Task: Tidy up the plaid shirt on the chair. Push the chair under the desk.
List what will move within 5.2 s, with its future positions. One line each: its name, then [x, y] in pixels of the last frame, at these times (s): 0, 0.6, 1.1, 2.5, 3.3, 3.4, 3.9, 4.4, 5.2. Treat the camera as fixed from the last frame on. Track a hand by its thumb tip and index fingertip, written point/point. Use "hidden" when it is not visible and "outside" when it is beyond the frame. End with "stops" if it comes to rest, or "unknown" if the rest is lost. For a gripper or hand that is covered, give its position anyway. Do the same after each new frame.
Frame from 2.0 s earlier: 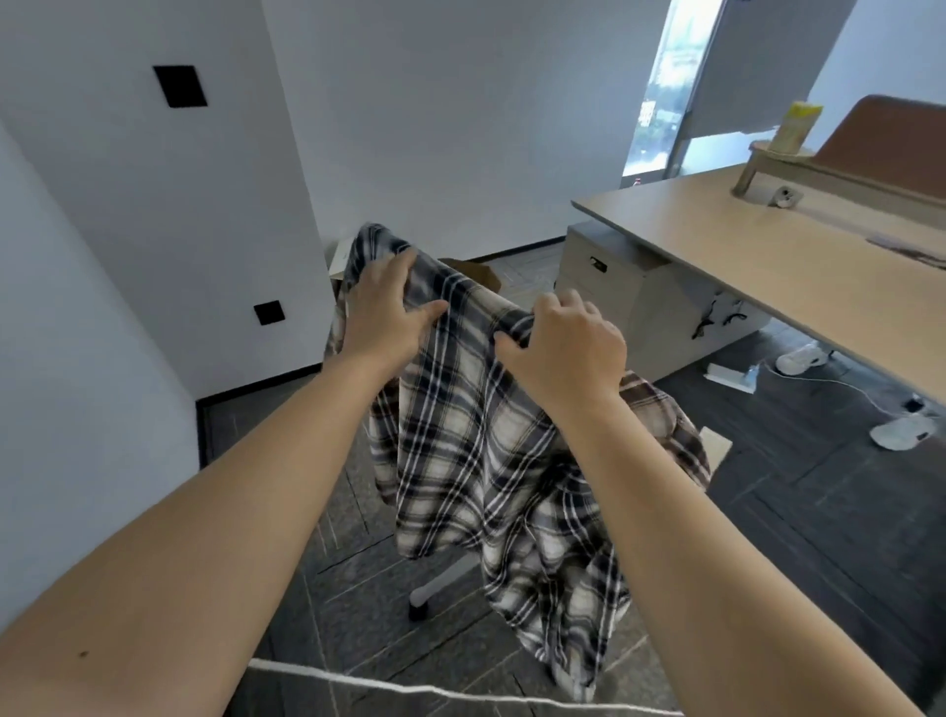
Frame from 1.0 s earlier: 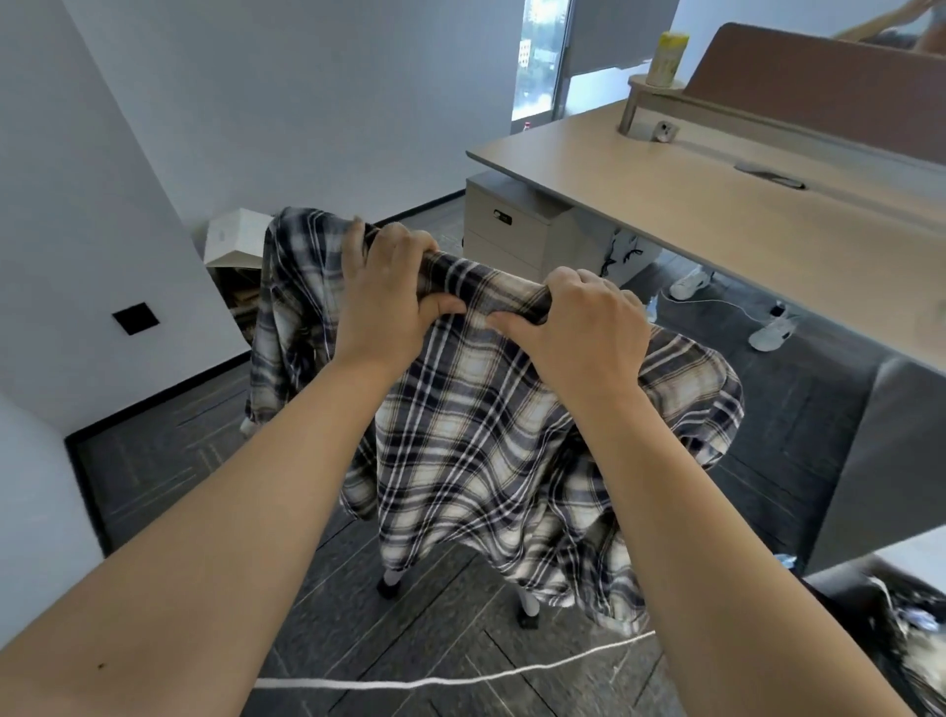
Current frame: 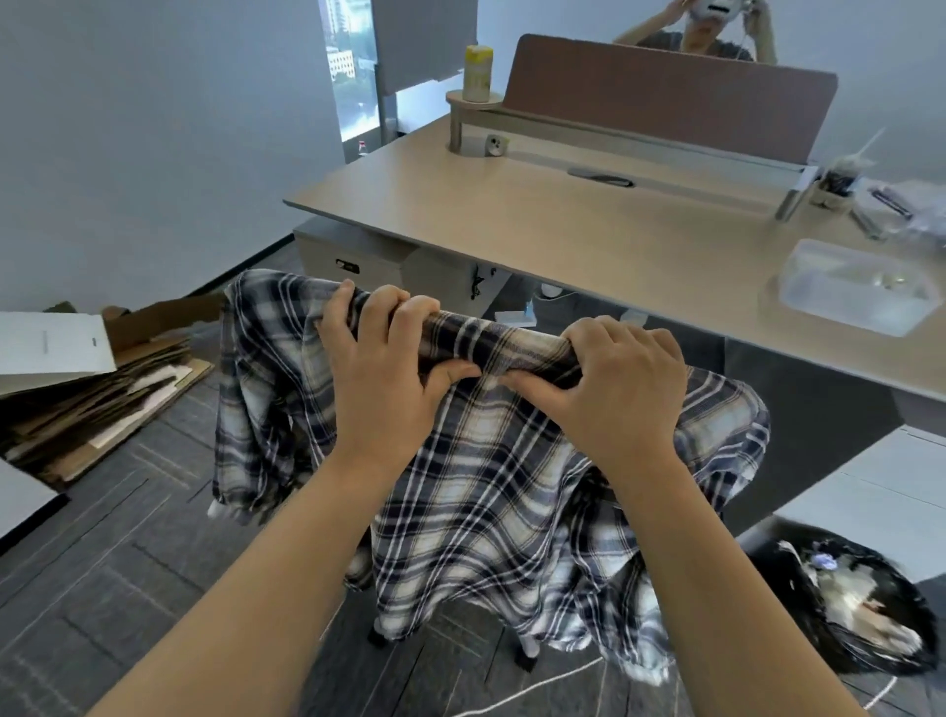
office chair draped with plaid shirt: [480, 473] [518, 332] [538, 276] [511, 346] stops
left hand: [469, 351]/[424, 304] [526, 249]/[499, 217] [558, 205]/[534, 178] [901, 347]/[915, 341] unknown
right hand: [498, 375]/[567, 370] [548, 258]/[602, 269] [574, 213]/[623, 219] outside unknown

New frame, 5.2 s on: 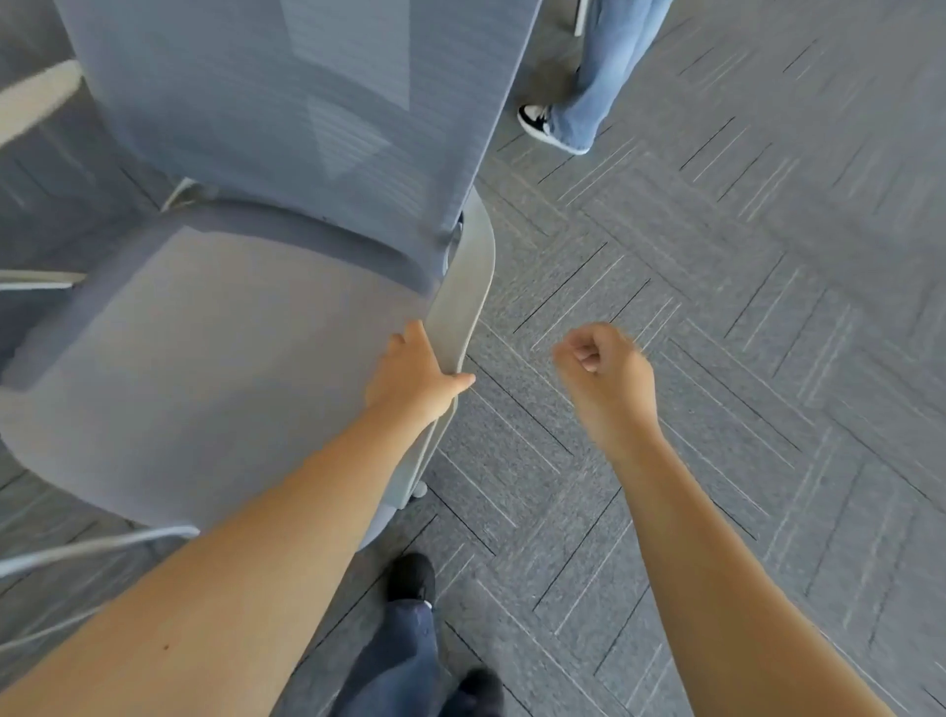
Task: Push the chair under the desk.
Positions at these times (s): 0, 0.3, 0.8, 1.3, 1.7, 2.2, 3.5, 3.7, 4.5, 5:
grey mesh office chair: [281, 237] [287, 249] [323, 279] [359, 329] [391, 309] [383, 281] [225, 284] [160, 276] [8, 111] outside
left hand: [470, 376]/[420, 336] [441, 387]/[409, 356] [361, 497]/[306, 466] [553, 392]/[420, 326] outside outside unknown
right hand: [557, 341]/[557, 340] [541, 349]/[540, 349] [624, 389]/[624, 386] [940, 307]/[867, 246] outside outside outside outside outside outside

